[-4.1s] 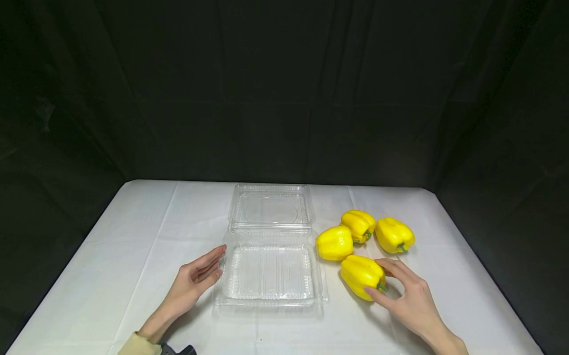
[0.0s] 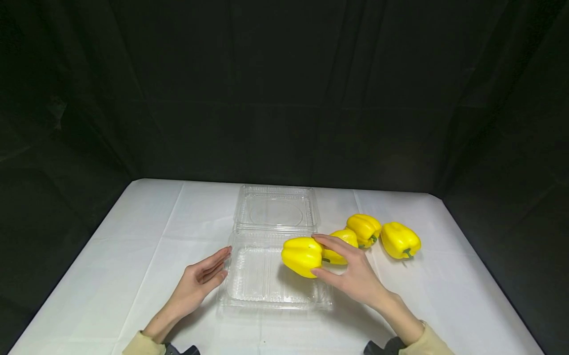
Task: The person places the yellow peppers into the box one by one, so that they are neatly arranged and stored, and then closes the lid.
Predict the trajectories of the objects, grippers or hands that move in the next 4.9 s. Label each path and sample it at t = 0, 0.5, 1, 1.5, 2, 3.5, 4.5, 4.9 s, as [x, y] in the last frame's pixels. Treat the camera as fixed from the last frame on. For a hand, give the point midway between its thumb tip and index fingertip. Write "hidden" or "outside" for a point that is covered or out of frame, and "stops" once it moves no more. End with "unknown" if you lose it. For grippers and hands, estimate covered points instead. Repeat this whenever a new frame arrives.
right hand: [322, 250] [318, 249] [314, 253] [314, 255] [314, 252] [319, 249] [334, 251] [338, 251]

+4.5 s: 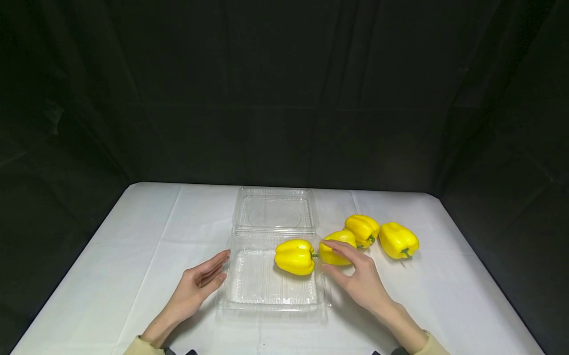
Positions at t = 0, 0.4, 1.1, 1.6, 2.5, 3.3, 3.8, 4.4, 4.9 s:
right hand: [332, 252] [336, 252] [352, 244] [374, 232] [388, 228] [401, 226] [404, 228] [404, 231] [404, 234]

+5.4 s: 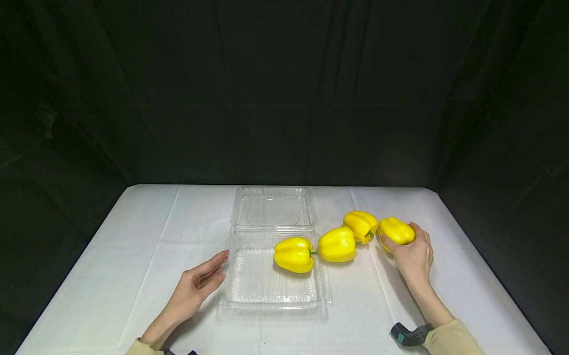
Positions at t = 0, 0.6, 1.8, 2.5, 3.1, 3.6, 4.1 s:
yellow bell pepper: [397, 236] [398, 234] [401, 225] [399, 223] [393, 222] [386, 223] [376, 223]
right hand: [403, 228] [404, 227] [407, 219] [405, 216] [400, 216] [393, 218] [383, 218]

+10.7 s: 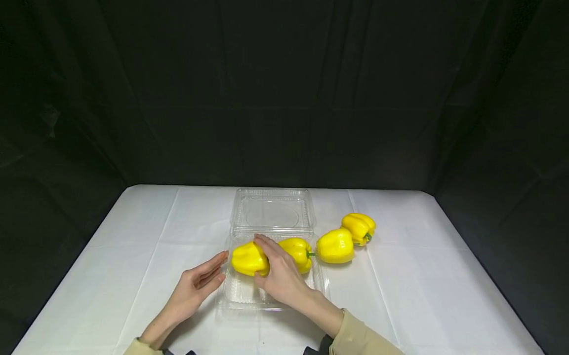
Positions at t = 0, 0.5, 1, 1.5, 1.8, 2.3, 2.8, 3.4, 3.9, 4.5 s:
right hand: [268, 252] [271, 250] [271, 248] [274, 247] [277, 250] [291, 251] [306, 249] [318, 248] [326, 246] [333, 243]

